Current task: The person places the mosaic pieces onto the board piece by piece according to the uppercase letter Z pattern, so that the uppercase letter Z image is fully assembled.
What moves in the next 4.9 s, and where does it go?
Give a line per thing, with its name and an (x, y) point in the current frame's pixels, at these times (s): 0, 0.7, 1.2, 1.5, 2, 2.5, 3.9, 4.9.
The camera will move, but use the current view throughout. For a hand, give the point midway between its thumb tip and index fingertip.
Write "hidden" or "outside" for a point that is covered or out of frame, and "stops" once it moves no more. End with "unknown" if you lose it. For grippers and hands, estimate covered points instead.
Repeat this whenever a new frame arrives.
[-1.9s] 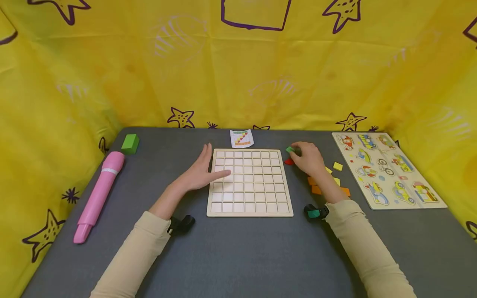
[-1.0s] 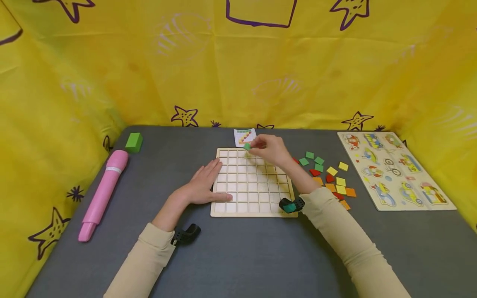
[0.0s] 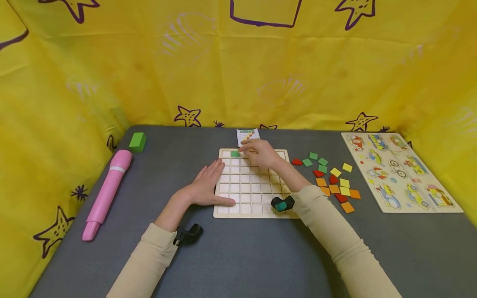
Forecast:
green square tile: (307, 162) (306, 161) (300, 156) (277, 153) (245, 154) stops
green square tile: (313, 156) (313, 156) (313, 156) (313, 156) (313, 156) (313, 156) (303, 152) (253, 154)
right hand: (240, 151) (307, 164) (302, 159) (277, 156) (245, 157) (244, 157) (304, 153) (253, 157)

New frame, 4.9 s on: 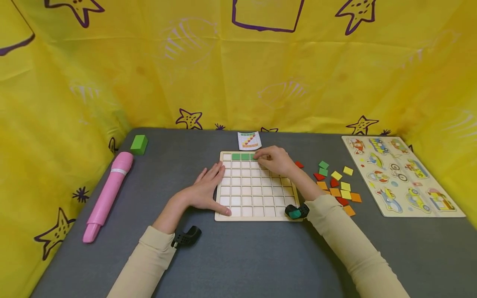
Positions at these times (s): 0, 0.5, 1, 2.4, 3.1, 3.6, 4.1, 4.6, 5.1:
green square tile: (323, 165) (323, 165) (320, 163) (264, 158) stops
green square tile: (323, 172) (323, 172) (323, 172) (323, 172) (322, 169) (307, 164) (291, 158) (272, 156) (272, 157)
right hand: (254, 159) (288, 160) (317, 161) (265, 156) (315, 167) (306, 164) (291, 160) (272, 158) (283, 156)

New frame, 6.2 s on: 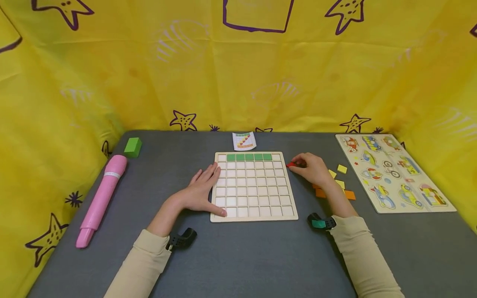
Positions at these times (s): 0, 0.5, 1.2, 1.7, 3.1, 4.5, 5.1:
red quarter-circle tile: (291, 165) (291, 163) (271, 163) stops
yellow square tile: (332, 174) (332, 174) (332, 174) (332, 174) hidden (302, 164) (266, 165)
right hand: (290, 166) (289, 165) (268, 165) (267, 164) (297, 166) (302, 165) (265, 168)

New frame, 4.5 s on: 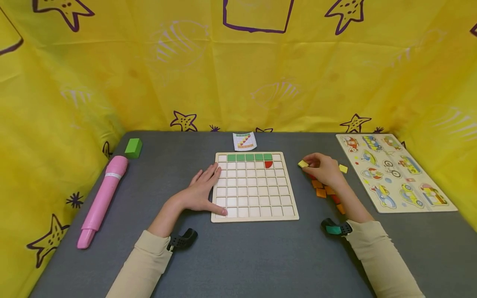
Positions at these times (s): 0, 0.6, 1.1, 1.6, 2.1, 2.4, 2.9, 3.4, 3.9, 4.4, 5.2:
yellow square tile: (303, 164) (266, 165) (259, 165) stops
red quarter-circle tile: (315, 176) (315, 176) (315, 176) (314, 175) (313, 175) (312, 174) (301, 174) (299, 175) (290, 172) (265, 171) (260, 172)
right hand: (303, 165) (266, 168) (258, 167) (276, 168) (308, 176) (310, 176) (300, 173) (296, 177) (286, 175) (261, 174) (261, 171)

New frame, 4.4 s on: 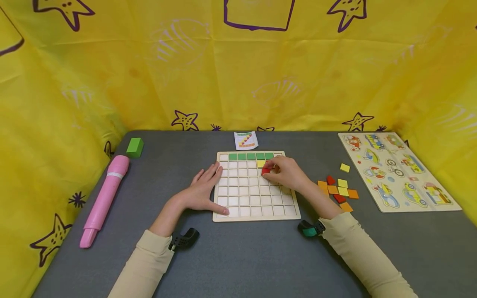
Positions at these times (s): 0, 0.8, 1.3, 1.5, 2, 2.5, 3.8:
yellow square tile: (345, 167) (345, 167) (345, 167) (345, 167) (340, 166) (331, 165) (278, 171)
right hand: (262, 173) (262, 171) (291, 167) (309, 165) (330, 165) (325, 164) (277, 172)

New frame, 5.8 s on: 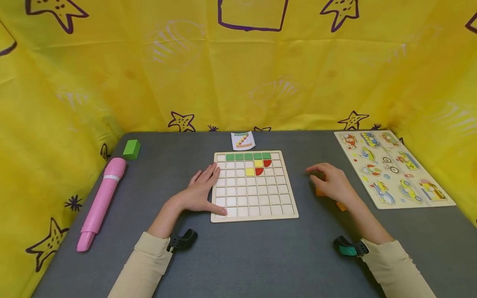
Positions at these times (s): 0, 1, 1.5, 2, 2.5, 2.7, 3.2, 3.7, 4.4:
red quarter-circle tile: hidden (306, 171) (298, 173) (297, 173) (286, 172) (274, 175) (254, 180) stops
right hand: (308, 174) (306, 173) (301, 171) (294, 174) (285, 175) (273, 178) (251, 183) (247, 181) (265, 181)

